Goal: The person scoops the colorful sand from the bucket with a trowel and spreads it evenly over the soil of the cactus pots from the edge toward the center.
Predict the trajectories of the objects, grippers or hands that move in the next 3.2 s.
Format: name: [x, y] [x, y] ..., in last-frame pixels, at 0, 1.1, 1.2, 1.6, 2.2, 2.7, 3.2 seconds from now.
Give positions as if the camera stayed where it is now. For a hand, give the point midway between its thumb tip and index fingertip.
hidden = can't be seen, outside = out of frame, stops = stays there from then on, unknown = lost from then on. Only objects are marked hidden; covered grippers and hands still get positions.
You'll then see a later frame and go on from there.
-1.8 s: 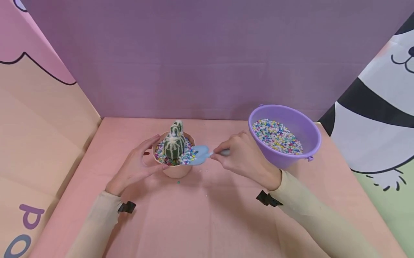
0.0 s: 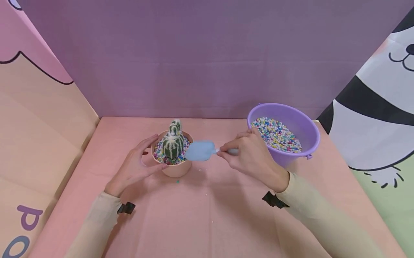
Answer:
light blue plastic trowel: [210, 151] [225, 144] [226, 143] [229, 142] [234, 137] [241, 133] [253, 126]
left hand: [172, 150] [170, 141] [171, 141] [171, 137] [179, 129] [196, 126] [228, 128]
right hand: [227, 152] [244, 147] [245, 147] [248, 146] [253, 142] [259, 138] [271, 133]

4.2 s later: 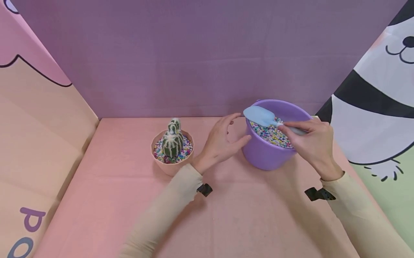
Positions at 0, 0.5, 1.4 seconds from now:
light blue plastic trowel: [272, 121] [278, 121] [276, 129]
left hand: [251, 126] [260, 128] [262, 130]

